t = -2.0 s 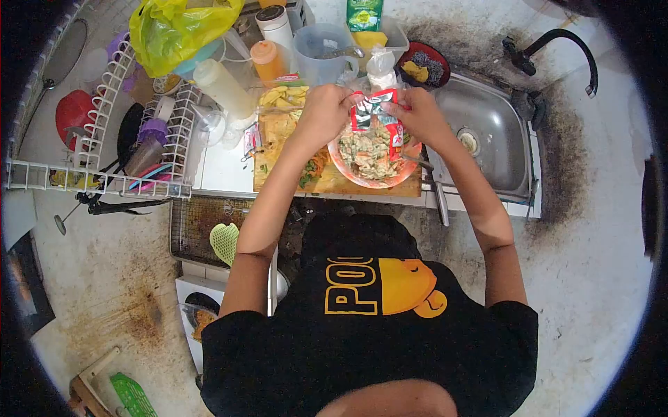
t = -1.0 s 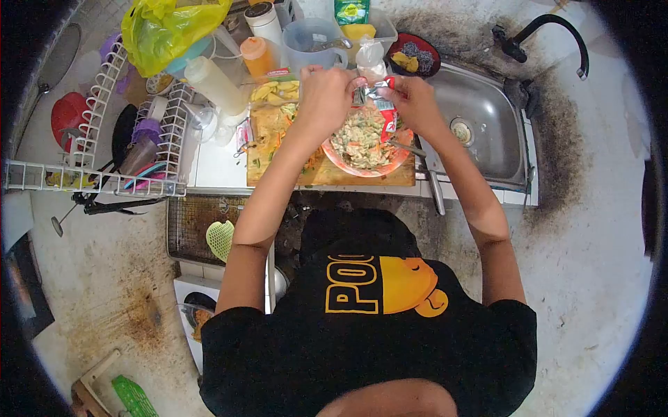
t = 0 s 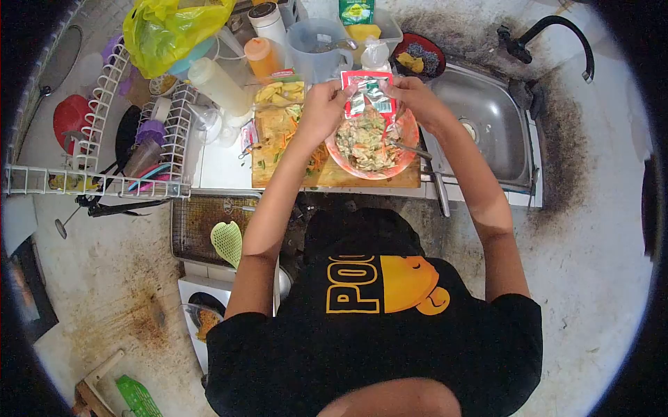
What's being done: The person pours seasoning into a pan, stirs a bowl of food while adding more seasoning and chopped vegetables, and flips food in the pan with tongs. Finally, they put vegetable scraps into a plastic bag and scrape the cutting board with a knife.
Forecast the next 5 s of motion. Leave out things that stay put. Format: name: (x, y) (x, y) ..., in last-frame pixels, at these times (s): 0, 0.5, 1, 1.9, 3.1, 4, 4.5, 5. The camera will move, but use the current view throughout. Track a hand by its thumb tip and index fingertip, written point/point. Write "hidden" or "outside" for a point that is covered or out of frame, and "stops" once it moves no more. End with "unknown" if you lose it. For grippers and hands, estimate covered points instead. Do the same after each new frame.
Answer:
red seasoning packet: (368, 92) (377, 87) (385, 83) (354, 81) (254, 129) (261, 141) (264, 147) (264, 147)
metal spoon: (410, 149) (410, 149) (410, 149) (410, 149) (410, 149) (410, 149) (410, 149) (405, 135)
left hand: (354, 88)/(350, 95) (357, 92)/(351, 86) (365, 89)/(354, 76) (315, 88)/(341, 54) (237, 125)/(233, 127) (240, 168)/(240, 174) (265, 177)/(239, 164) (305, 159)/(291, 141)
right hand: (379, 84)/(377, 94) (385, 80)/(386, 79) (393, 77)/(395, 83) (369, 65)/(358, 71) (285, 108)/(287, 117) (359, 94)/(357, 113) (414, 141)/(413, 123) (405, 136)/(405, 131)

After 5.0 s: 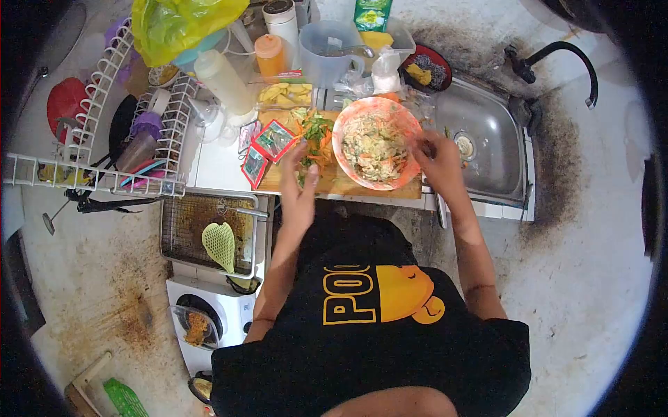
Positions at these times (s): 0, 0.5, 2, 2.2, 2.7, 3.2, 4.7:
orange bowl of vegetable batter: (377, 144) (379, 143) (378, 144) (378, 143) (378, 144) (378, 143) (379, 169)
metal spoon: (412, 147) (389, 164) (398, 147) (390, 158) (383, 152) (379, 165) (333, 225)
left hand: (315, 166)/(300, 146) (334, 143)/(343, 131) (332, 137)/(341, 130) (336, 136)/(342, 128) (334, 135)/(343, 128) (337, 131)/(345, 125) (350, 178)/(345, 159)
right hand: (416, 149)/(416, 145) (405, 165)/(397, 161) (422, 157)/(419, 146) (409, 168)/(401, 161) (402, 164)/(392, 156) (403, 179)/(387, 172) (464, 159)/(419, 146)

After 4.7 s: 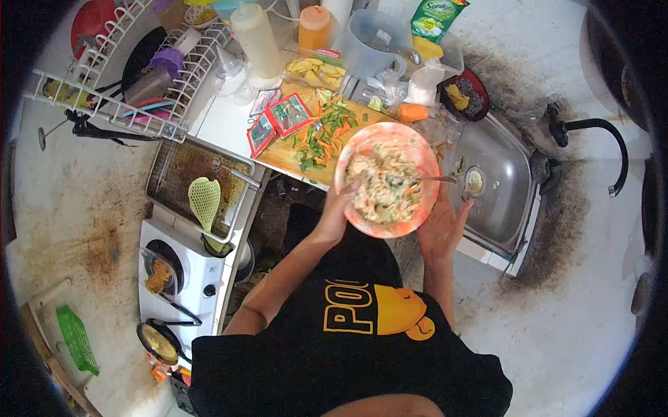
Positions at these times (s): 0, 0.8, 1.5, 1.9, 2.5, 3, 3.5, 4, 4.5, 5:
orange bowl of vegetable batter: (387, 179) (307, 270) (299, 232) (300, 235) (298, 229) (306, 238) (388, 213) (399, 182) stops
handful of chopped greens and carrots: (325, 133) (325, 133) (316, 139) (320, 139) (337, 134) (365, 115) (393, 106) (430, 92) (391, 155) (397, 163)
left hand: (355, 180)/(356, 158) (279, 295)/(281, 275) (270, 250)/(269, 228) (271, 251)/(267, 228) (268, 246)/(263, 224) (273, 259)/(269, 230) (352, 218)/(350, 186) (357, 160)/(365, 148) (342, 157)/(357, 146) (337, 161)/(352, 149)
right hand: (475, 201)/(435, 171) (321, 114)/(313, 101) (316, 153)/(319, 129) (302, 169)/(305, 137) (315, 148)/(318, 144) (359, 98)/(358, 105) (390, 85)/(392, 95) (435, 66)/(435, 76) (382, 155)/(385, 151) (415, 162)/(402, 159)

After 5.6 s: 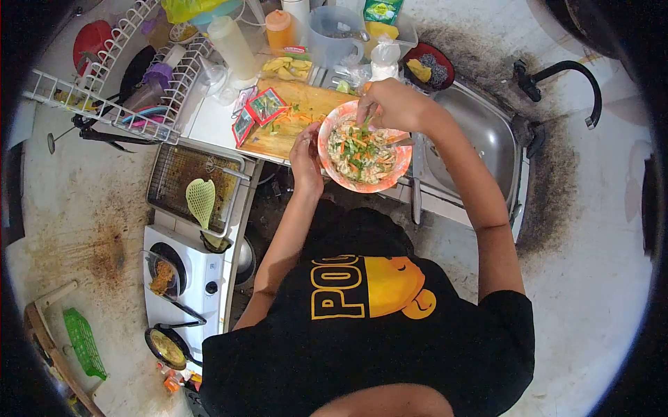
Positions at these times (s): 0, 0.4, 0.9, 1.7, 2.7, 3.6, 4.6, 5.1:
metal spoon: (395, 144) (395, 144) (382, 132) (365, 137) (345, 112) (383, 136) (389, 110) (394, 127)
left hand: (305, 136)/(317, 124) (302, 135)/(311, 125) (322, 135)/(328, 126) (320, 133)/(327, 127) (323, 128)/(328, 123) (324, 129)/(325, 123) (328, 122)/(336, 121) (328, 122)/(335, 119)
right hand: (379, 124)/(366, 121) (372, 116)/(373, 108) (400, 112)/(400, 137) (387, 131)/(396, 147) (354, 99)/(368, 117) (419, 149)/(418, 146) (412, 122)/(425, 135) (425, 136)/(431, 136)

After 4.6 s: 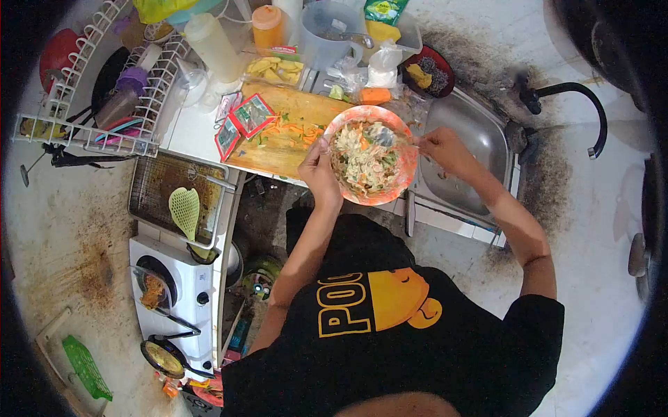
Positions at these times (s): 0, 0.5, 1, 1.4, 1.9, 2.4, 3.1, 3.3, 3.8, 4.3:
metal spoon: (399, 141) (406, 169) (376, 164) (409, 150) (389, 161) (409, 151) (414, 155) (400, 134) (383, 165) (386, 133)
left hand: (324, 140)/(332, 137) (324, 140)/(331, 135) (323, 142)/(334, 136) (324, 140)/(334, 136) (327, 138)/(336, 133) (329, 140)/(336, 136) (335, 132)/(341, 128) (334, 132)/(339, 127) (334, 131)/(338, 125) (337, 128)/(338, 122)
right hand: (415, 143)/(427, 154) (430, 162)/(436, 162) (379, 166)/(383, 168) (421, 157)/(427, 171) (396, 165)/(407, 166) (416, 159)/(423, 161) (435, 145)/(444, 144) (425, 138)/(427, 137) (403, 171)/(401, 170) (398, 132)/(400, 132)

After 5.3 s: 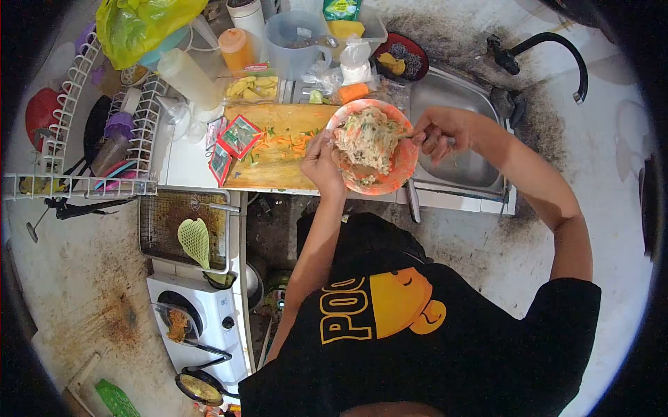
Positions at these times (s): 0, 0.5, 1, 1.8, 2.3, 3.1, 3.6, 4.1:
orange bowl of vegetable batter: (371, 147) (368, 146) (369, 145) (365, 143) (362, 142) (345, 140) stops
metal spoon: (402, 136) (376, 138) (396, 147) (354, 139) (368, 153) (369, 123) (374, 133) (374, 133)
left hand: (327, 135)/(329, 131) (329, 133)/(329, 128) (328, 133)/(327, 127) (320, 122)/(322, 116) (318, 125)/(320, 119) (295, 142)/(293, 138) (284, 172)/(291, 166) (293, 233)/(279, 221)
right hand: (415, 138)/(423, 139) (394, 147)/(396, 145) (414, 152)/(414, 151) (378, 132)/(381, 132) (393, 155)/(394, 156) (396, 126)/(398, 126) (432, 178)/(433, 177) (409, 203)/(421, 182)

